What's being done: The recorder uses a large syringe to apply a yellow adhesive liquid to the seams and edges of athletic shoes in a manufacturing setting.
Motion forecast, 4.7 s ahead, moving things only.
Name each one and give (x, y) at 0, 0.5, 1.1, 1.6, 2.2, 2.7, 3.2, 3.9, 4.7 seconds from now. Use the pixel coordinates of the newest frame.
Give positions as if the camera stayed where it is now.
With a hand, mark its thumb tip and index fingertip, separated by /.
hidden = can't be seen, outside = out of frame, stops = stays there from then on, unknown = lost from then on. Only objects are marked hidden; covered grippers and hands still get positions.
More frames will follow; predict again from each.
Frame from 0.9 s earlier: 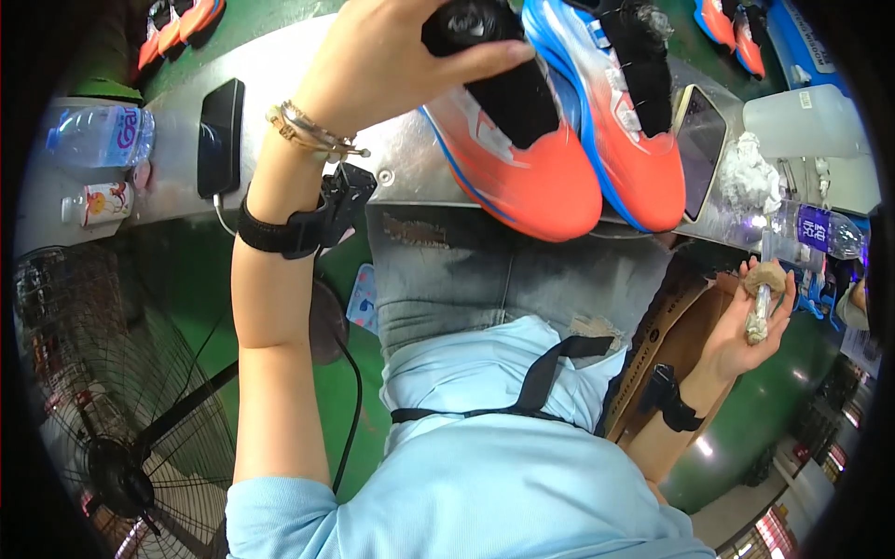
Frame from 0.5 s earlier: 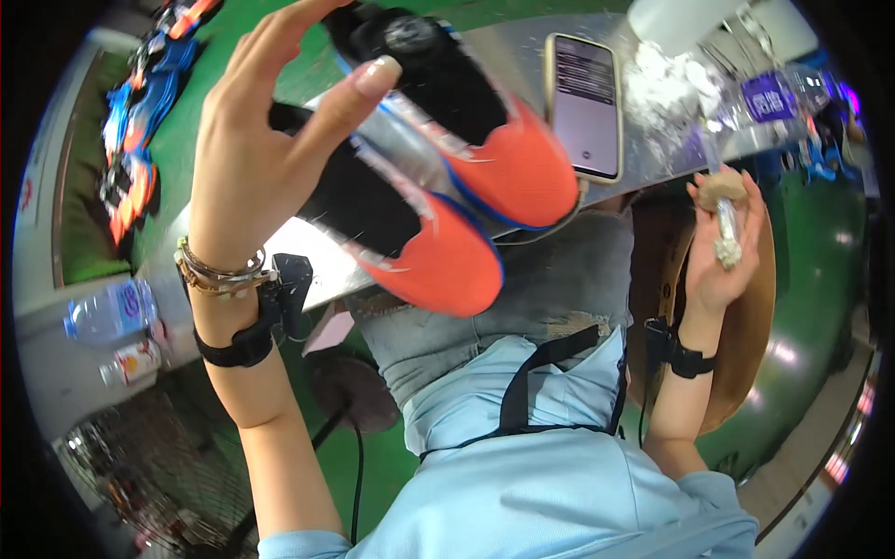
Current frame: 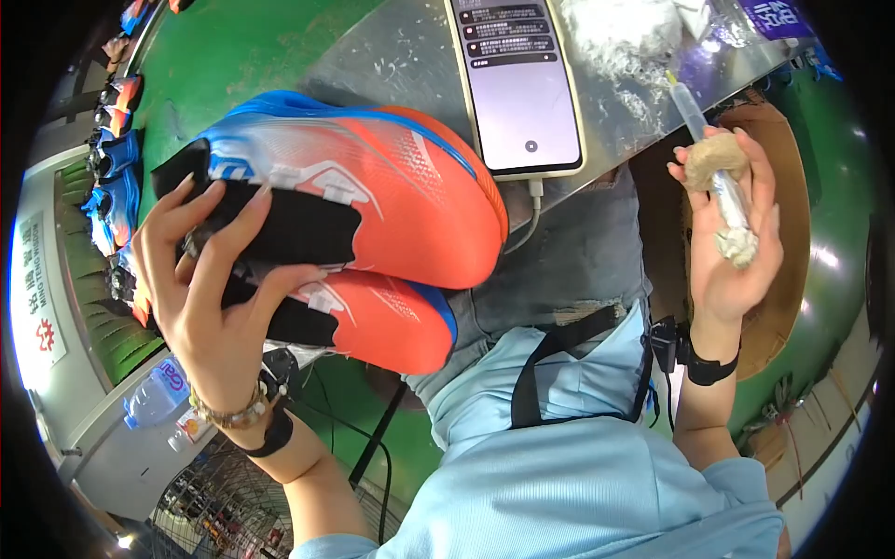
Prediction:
orange and blue athletic shoe: (350, 319) (350, 319) (350, 319) (350, 319) (350, 319) (350, 319) (350, 319) (283, 316) (161, 121)
orange and blue athletic shoe: (343, 196) (345, 205) (347, 211) (357, 205) (343, 202) (331, 198) (310, 168) (264, 192) (134, 82)
large syringe with tape-wrapped grip: (712, 157) (641, 328) (626, 318) (620, 345) (758, 272) (771, 166) (724, 119) (739, 124) (741, 71)
left hand: (298, 276)/(256, 199) (281, 288)/(236, 210) (264, 275)/(228, 223) (263, 265)/(242, 208) (289, 260)/(255, 181) (292, 282)/(253, 222) (227, 261)/(191, 199) (177, 277)/(187, 147) (118, 159)/(115, 134)
right hand: (792, 233)/(747, 135) (757, 439)/(722, 396) (729, 439)/(704, 402) (715, 479)/(655, 485) (799, 477)/(768, 412) (842, 281)/(787, 194) (780, 192)/(732, 139) (797, 197)/(748, 156) (809, 156)/(760, 97)

